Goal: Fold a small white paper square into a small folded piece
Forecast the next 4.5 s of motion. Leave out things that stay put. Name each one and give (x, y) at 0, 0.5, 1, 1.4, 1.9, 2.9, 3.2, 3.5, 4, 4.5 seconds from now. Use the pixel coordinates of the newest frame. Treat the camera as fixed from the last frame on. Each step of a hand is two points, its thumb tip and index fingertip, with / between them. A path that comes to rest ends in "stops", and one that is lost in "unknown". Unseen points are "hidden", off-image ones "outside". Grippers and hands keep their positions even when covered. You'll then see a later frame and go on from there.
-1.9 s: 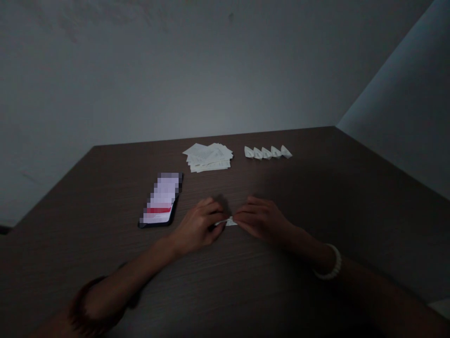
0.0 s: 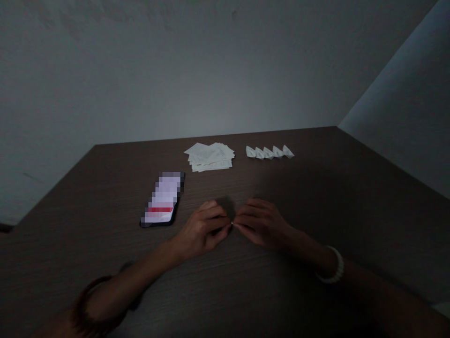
left hand: (230, 227)/(232, 231) (228, 226)/(231, 226) (229, 225)/(232, 226) (224, 218)/(226, 222) (226, 216)/(227, 219) (224, 223)/(234, 223) (222, 226)/(232, 222) (223, 226)/(234, 223) (216, 230)/(225, 228) (213, 231)/(225, 228)
right hand: (238, 224)/(236, 227) (240, 224)/(239, 225) (239, 224)/(238, 224) (240, 219)/(240, 218) (241, 214)/(240, 214) (241, 217)/(240, 219) (243, 218)/(241, 218) (243, 218)/(240, 218) (248, 220)/(243, 220) (252, 230)/(242, 221)

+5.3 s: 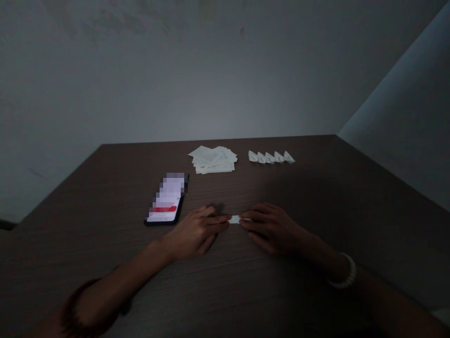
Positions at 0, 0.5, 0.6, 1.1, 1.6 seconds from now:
left hand: (218, 233)/(233, 225) (213, 241)/(230, 233) (214, 244)/(229, 235) (232, 228)/(239, 220) (228, 218)/(232, 217)
right hand: (251, 235)/(239, 226) (250, 234)/(240, 227) (251, 233)/(240, 226) (249, 220)/(243, 216) (246, 217)/(244, 214)

